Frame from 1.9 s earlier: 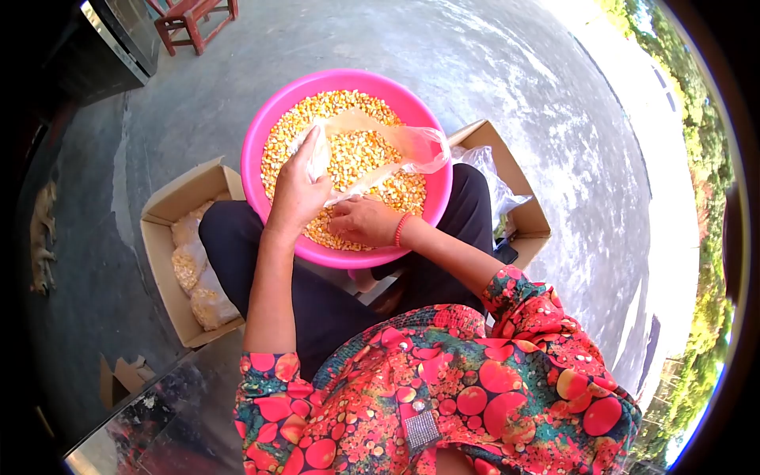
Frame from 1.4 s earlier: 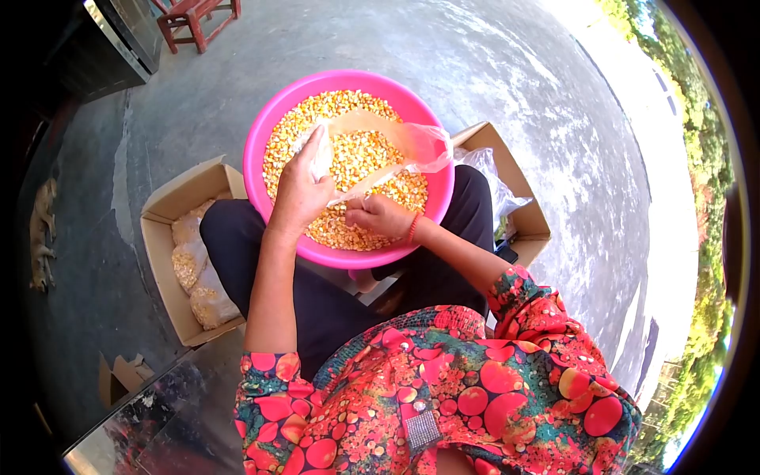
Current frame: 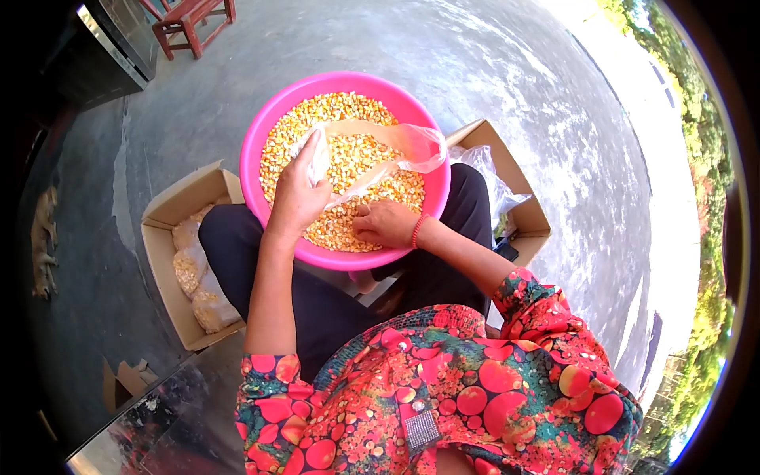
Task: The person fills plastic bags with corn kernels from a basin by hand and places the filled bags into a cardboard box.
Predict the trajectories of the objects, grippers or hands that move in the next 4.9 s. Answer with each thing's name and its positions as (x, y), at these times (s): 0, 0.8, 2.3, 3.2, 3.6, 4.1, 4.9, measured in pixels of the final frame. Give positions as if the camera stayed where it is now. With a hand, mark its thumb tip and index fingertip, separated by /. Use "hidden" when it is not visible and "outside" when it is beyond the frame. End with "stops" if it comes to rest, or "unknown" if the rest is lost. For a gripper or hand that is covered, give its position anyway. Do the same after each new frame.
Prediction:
clear plastic bag: (360, 158) (356, 159) (361, 152) (355, 156) (361, 155) (367, 150) (344, 157)
left hand: (321, 174)/(317, 129) (318, 175)/(313, 130) (319, 175)/(318, 128) (319, 174)/(318, 126) (322, 179)/(318, 130) (321, 177)/(299, 122) (305, 178)/(296, 158)
right hand: (361, 237)/(364, 231) (367, 179)/(366, 195) (337, 210)/(336, 223) (385, 119)/(376, 130) (358, 222)/(363, 219) (345, 243)/(349, 237) (342, 172)/(342, 184)

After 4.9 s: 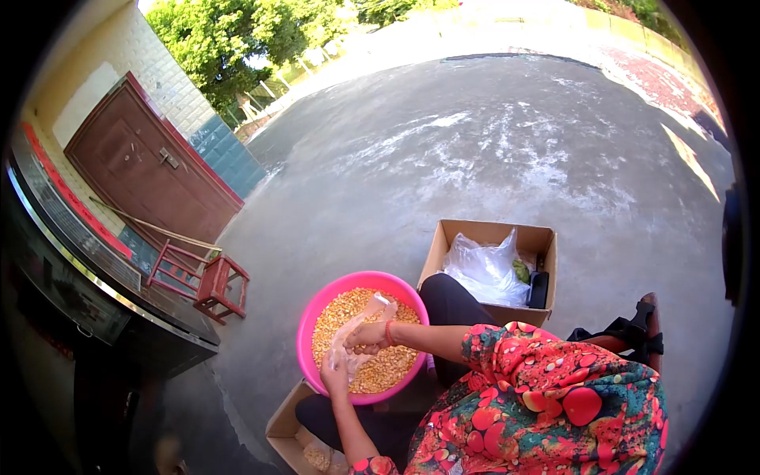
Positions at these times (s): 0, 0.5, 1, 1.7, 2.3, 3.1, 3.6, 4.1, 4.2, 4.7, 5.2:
clear plastic bag: (356, 334) (356, 340) (359, 342) (352, 339) (363, 353) (359, 333) (366, 335) (359, 338) (358, 332) (371, 328) (368, 337)
left hand: (342, 359)/(331, 352) (334, 360)/(325, 354) (337, 370)/(331, 362) (310, 361)/(298, 353) (355, 367)/(333, 356) (318, 356)/(323, 352) (324, 351)/(332, 348) (323, 356)/(328, 352) (322, 359)/(327, 352) (354, 357)/(344, 349) (325, 354)/(337, 341)
right hand: (345, 346)/(350, 352) (377, 341)/(373, 342) (387, 329)/(381, 314) (360, 298)/(363, 306) (376, 340)/(368, 330) (384, 301)/(379, 292) (393, 367)/(390, 365) (363, 333)/(353, 319) (357, 315)/(350, 295) (392, 361)/(396, 360) (400, 360)/(399, 355)

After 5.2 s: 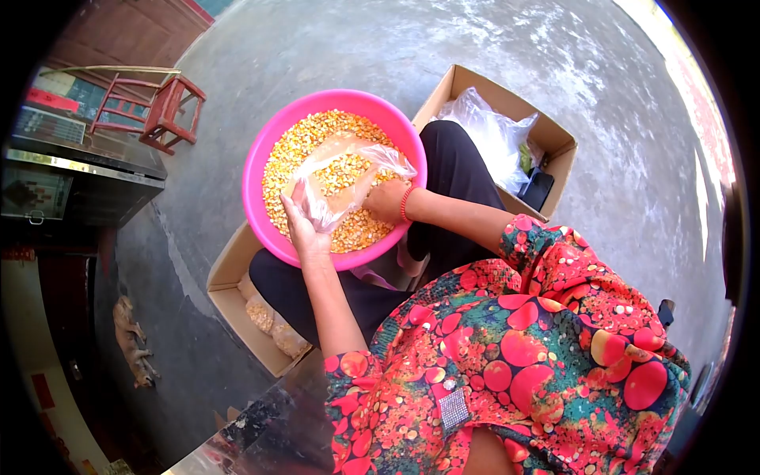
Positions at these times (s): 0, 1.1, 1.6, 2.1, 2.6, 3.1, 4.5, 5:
clear plastic bag: (341, 178) (338, 190) (351, 183) (350, 184) (345, 191) (352, 186) (352, 190) (342, 198)
left hand: (279, 197)/(298, 178) (284, 212)/(300, 188) (289, 214)/(306, 190) (287, 216)/(301, 192) (290, 215)/(304, 191) (289, 216)/(303, 196) (296, 216)/(301, 196) (309, 214)/(309, 200)
right hand: (374, 215)/(373, 207) (334, 168)/(328, 164) (372, 248)/(374, 237) (364, 236)/(368, 241) (346, 172)/(341, 177) (358, 241)/(359, 235) (368, 232)/(373, 237) (353, 184)/(344, 174)

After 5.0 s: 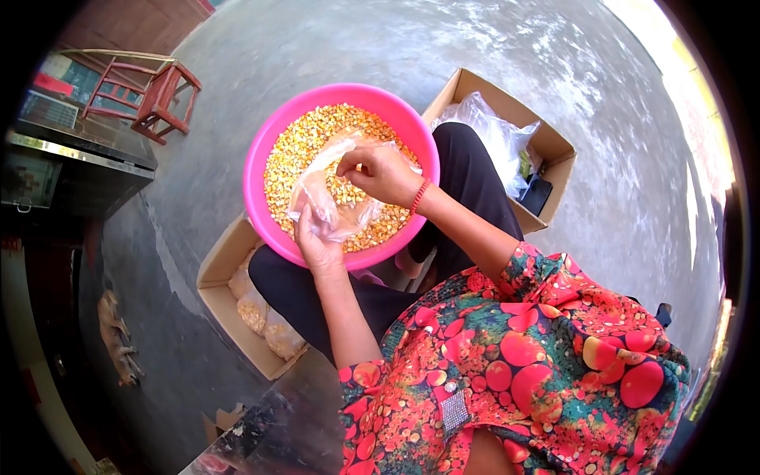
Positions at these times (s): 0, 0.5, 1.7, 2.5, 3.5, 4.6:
clear plastic bag: (338, 192) (342, 184) (362, 189) (347, 226) (348, 232) (372, 229)
left hand: (305, 207)/(305, 193) (302, 210)/(293, 197) (388, 217)/(366, 178) (300, 222)/(319, 205) (319, 209)/(329, 210) (442, 249)/(427, 201)
right hand: (352, 178)/(343, 168) (391, 149)/(380, 130) (322, 238)/(315, 238) (368, 176)/(351, 187) (363, 207)/(351, 206) (350, 241)/(341, 225)

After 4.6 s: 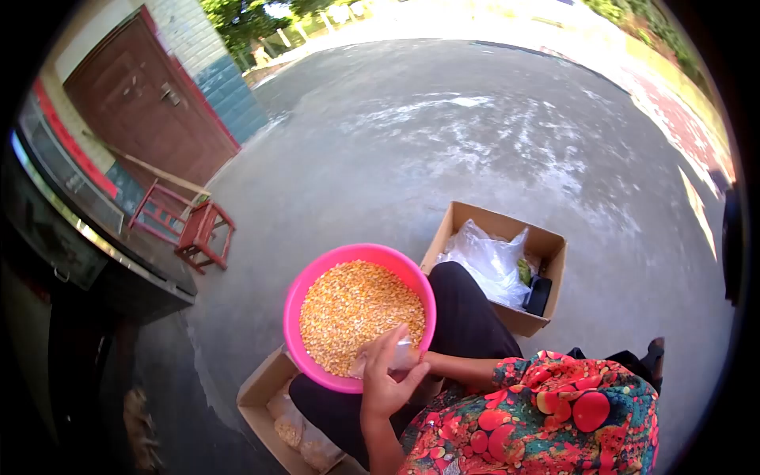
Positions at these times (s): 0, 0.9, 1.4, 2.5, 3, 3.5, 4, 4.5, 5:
left hand: (422, 362)/(406, 332) outside/(519, 468) outside/(516, 471) outside/(512, 467) (523, 466)/(526, 458) outside (490, 474)/(497, 472) outside/(544, 458) outside/(516, 470)
right hand: (369, 367)/(361, 355) (376, 351)/(374, 353) (376, 352)/(373, 352) (372, 359)/(367, 358) (371, 357)/(366, 356) (372, 358)/(366, 358) (376, 359)/(368, 360) (374, 359)/(367, 357) (371, 367)/(363, 359)

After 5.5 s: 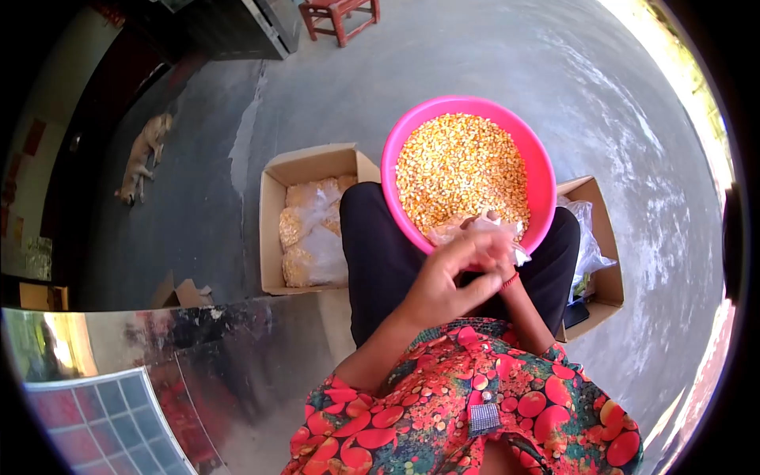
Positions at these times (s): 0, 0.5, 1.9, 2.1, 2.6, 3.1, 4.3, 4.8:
clear plastic bag: (469, 233) (466, 231) (333, 260) stops
clear plastic bag: hidden hidden hidden hidden hidden (563, 247) (471, 156) (476, 193)
left hand: (498, 290)/(505, 240) (481, 250)/(434, 171) (369, 265)/(375, 257) (369, 265)/(375, 258) (349, 249)/(353, 244) (337, 170)/(343, 161) (433, 142)/(424, 117) (477, 245)/(486, 241)
right hand: (487, 222)/(479, 222) (483, 206)/(464, 198) (463, 277)/(459, 273) (463, 289)/(461, 285) (595, 220)/(592, 214) (555, 276)/(555, 272) (527, 203)/(525, 195) (491, 217)/(484, 201)

